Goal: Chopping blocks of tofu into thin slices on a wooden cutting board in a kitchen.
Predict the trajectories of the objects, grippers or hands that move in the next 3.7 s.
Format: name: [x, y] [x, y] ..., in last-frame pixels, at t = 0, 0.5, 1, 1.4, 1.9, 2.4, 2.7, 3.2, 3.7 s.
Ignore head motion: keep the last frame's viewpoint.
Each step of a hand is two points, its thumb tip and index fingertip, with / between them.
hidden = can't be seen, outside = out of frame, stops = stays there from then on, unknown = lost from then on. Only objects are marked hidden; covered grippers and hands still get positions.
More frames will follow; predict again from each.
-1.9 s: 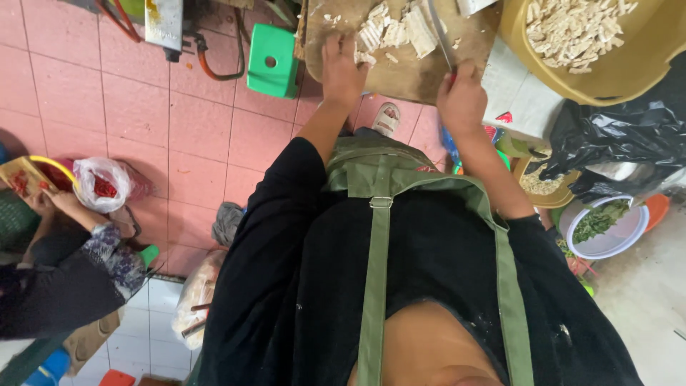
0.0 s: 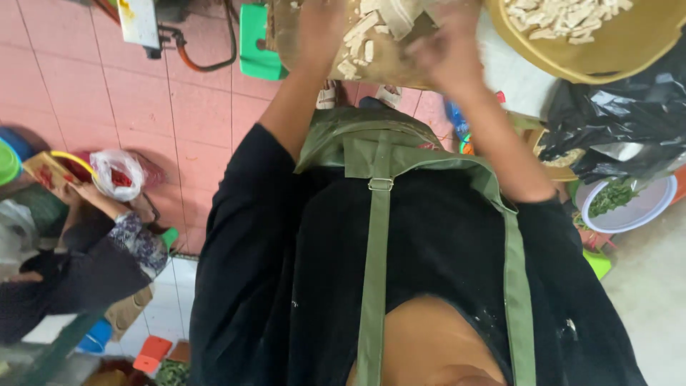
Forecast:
handful of tofu slices: [362, 29] [353, 25] [348, 21] [342, 16] [381, 17] [594, 1] hidden hidden hidden
handful of tofu slices: hidden hidden hidden hidden [365, 26] [365, 26] [378, 20] [388, 14] hidden
right hand: [426, 44]/[437, 19] [371, 26]/[364, 5] [364, 63]/[345, 23] [353, 44]/[337, 22] [374, 24]/[377, 11] outside [392, 44]/[385, 6] [399, 10]/[401, 1] unknown

